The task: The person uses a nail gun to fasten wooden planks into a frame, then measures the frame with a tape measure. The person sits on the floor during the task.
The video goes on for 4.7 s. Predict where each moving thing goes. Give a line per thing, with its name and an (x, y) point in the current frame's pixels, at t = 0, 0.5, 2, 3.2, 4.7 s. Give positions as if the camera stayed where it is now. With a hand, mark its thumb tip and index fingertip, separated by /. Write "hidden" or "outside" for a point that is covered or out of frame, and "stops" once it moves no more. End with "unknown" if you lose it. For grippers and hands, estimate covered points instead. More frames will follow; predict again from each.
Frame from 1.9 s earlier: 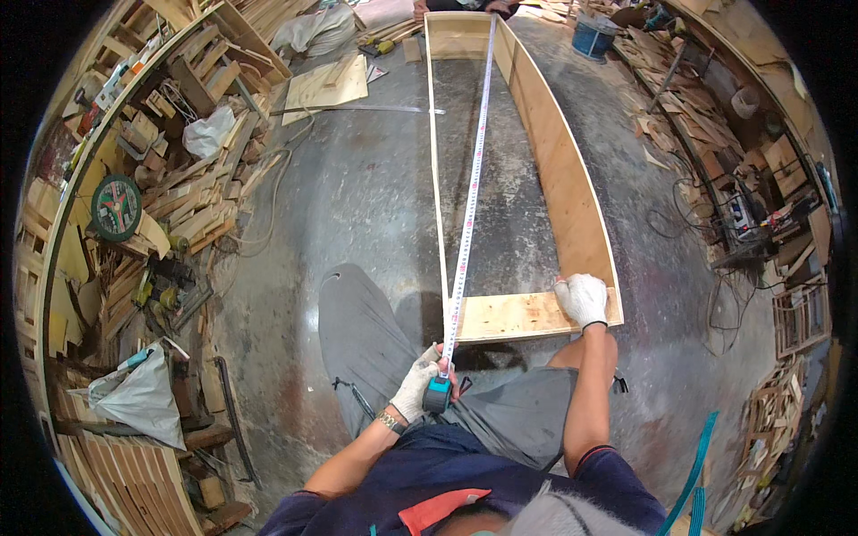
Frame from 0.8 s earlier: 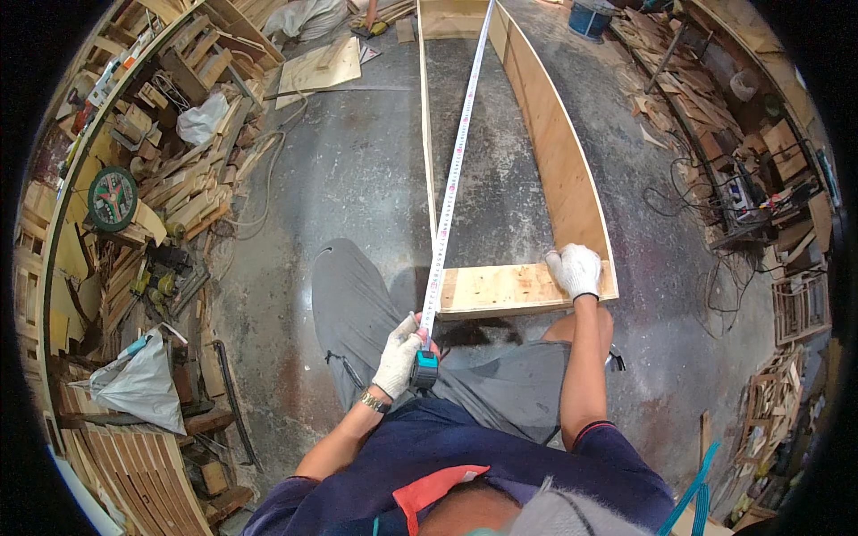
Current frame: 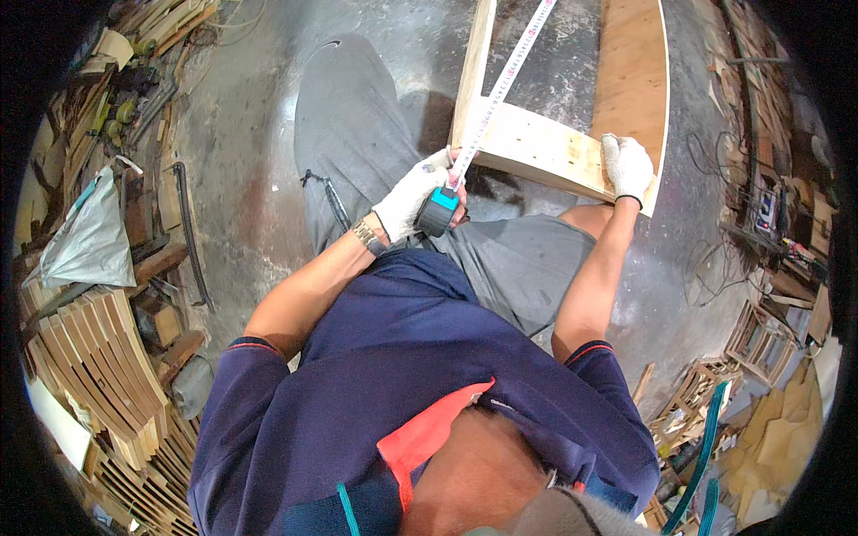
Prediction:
long plywood frame: (563, 87) (563, 87) (562, 90) (588, 25) (561, 88)

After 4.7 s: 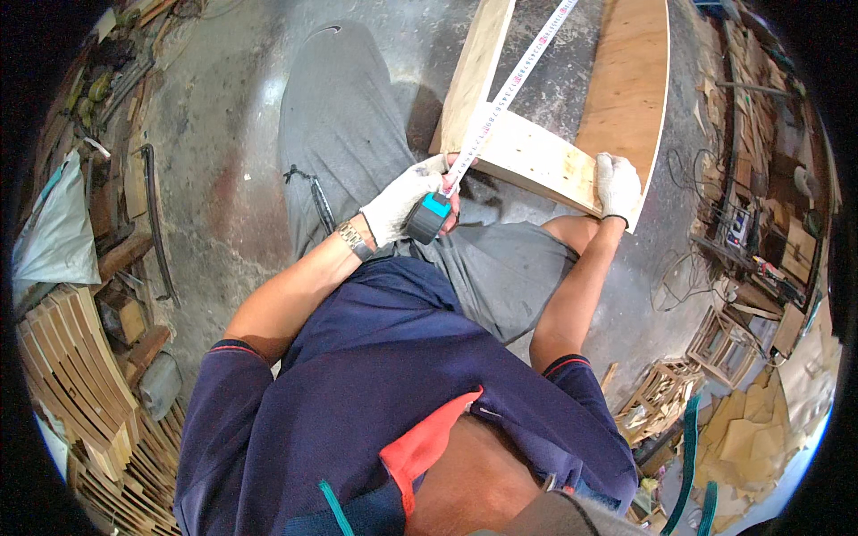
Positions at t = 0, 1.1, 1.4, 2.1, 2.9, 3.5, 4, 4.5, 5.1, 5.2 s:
teal and black tape measure: (429, 217) (429, 215) (429, 215) (430, 215) (486, 250) (545, 249) (536, 274) (539, 286) (508, 252) (508, 252)
long plywood frame: (556, 96) (556, 96) (555, 95) (553, 96) (616, 48) (616, 48) (609, 35) stops
left hand: (454, 177)/(468, 167) (454, 176)/(473, 163) (456, 177)/(474, 164) (453, 177)/(467, 161) (487, 209)/(499, 190) (555, 185)/(555, 169) (527, 143)/(515, 128) (529, 143)/(517, 128) (528, 126)/(512, 112) (528, 126)/(512, 112)
right hand: (601, 152)/(605, 160) (601, 150)/(604, 160) (601, 150)/(604, 159) (600, 149)/(604, 159) (501, 224)/(504, 194) (556, 235)/(569, 206) (536, 263)/(559, 237) (531, 283)/(550, 255) (498, 251)/(513, 220) (496, 250)/(510, 221)

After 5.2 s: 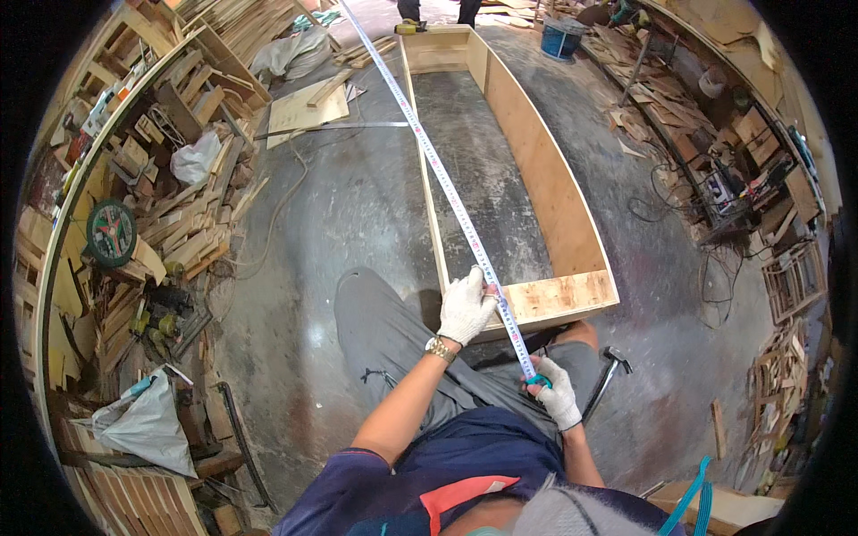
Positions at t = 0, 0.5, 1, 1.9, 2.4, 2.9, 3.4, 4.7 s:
teal and black tape measure: (539, 383) (540, 382) (619, 340) (641, 323) (640, 323) (632, 322) (628, 322) (624, 320)
long plywood frame: (499, 182) (500, 181) (497, 184) (498, 185) (503, 185) (515, 216) stops
right hand: (529, 388)/(529, 361) (530, 387)/(531, 360) (612, 343)/(610, 315) (634, 319)/(631, 294) (636, 319)/(633, 298) (625, 327)/(632, 304) (623, 328)/(626, 303) (619, 328)/(624, 303)

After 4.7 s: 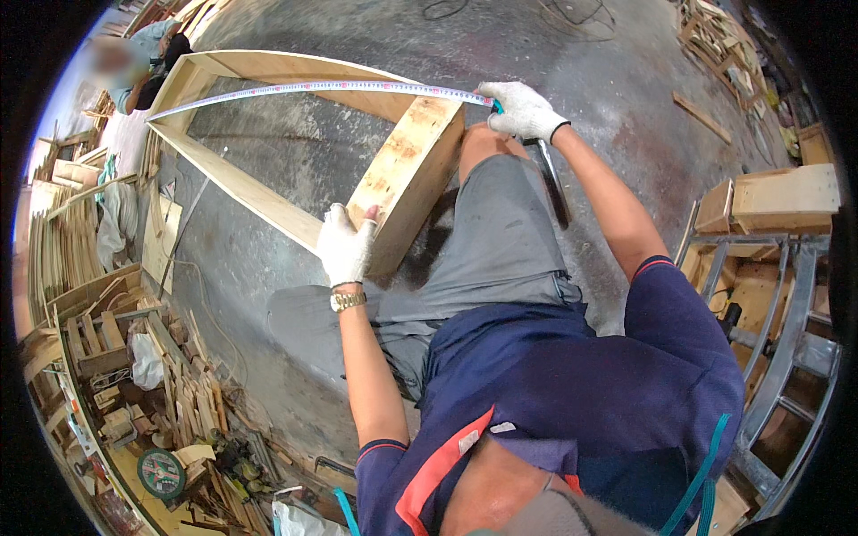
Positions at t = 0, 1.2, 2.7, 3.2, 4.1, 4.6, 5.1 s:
long plywood frame: (311, 145) (314, 145) (314, 144) (315, 149) (303, 151) (284, 147) (293, 147)
left hand: (375, 211)/(346, 211) (354, 209)/(343, 230) (384, 231)/(345, 229) (386, 230)/(345, 231) (389, 231)/(349, 236) (393, 226)/(350, 225) (391, 230)/(349, 232)

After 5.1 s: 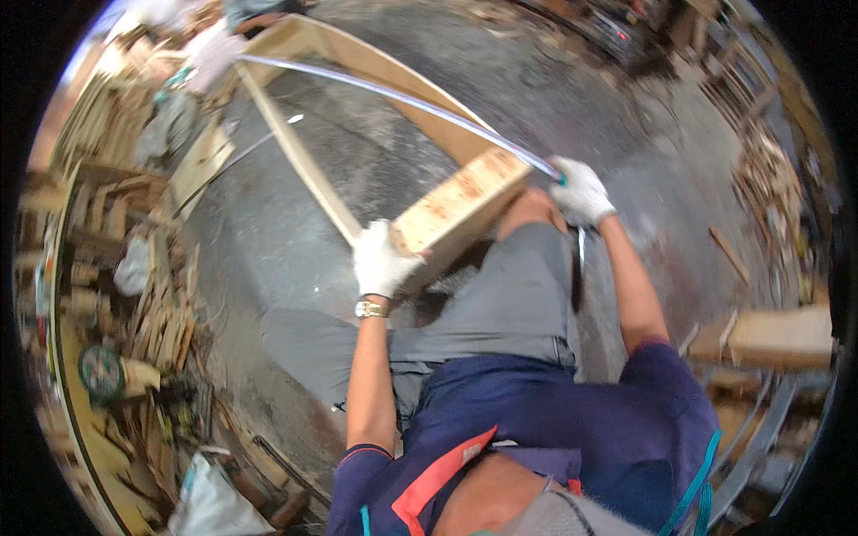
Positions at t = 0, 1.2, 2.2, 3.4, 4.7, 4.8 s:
long plywood frame: (378, 141) (392, 148) (394, 149) (392, 150) (378, 143) (377, 144)

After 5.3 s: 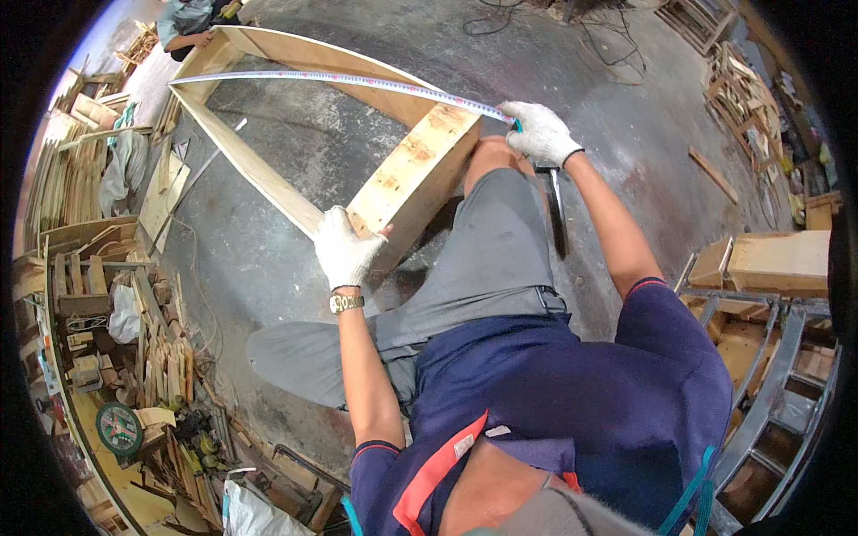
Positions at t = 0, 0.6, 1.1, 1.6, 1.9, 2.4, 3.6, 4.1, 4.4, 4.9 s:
teal and black tape measure: (517, 126) (517, 128) (517, 128) (517, 127) (517, 126) (517, 126) (518, 127) (521, 130) (510, 142) (366, 268)
long plywood frame: (330, 134) (331, 135) (331, 134) (332, 134) (331, 134) (332, 135) (330, 134) (331, 138) (305, 143) (297, 121)
left hand: (388, 232)/(349, 224) (388, 230)/(347, 222) (388, 230)/(347, 222) (388, 229)/(347, 221) (388, 231)/(348, 223) (388, 230)/(347, 222) (387, 233)/(347, 219) (389, 233)/(348, 223) (389, 225)/(353, 218) (297, 204)/(308, 197)
right hand: (513, 136)/(503, 112) (516, 137)/(502, 110) (516, 138)/(502, 110) (516, 136)/(502, 109) (517, 137)/(502, 110) (517, 136)/(502, 109) (519, 137)/(504, 110) (519, 137)/(504, 111) (503, 143)/(491, 132) (343, 258)/(340, 249)

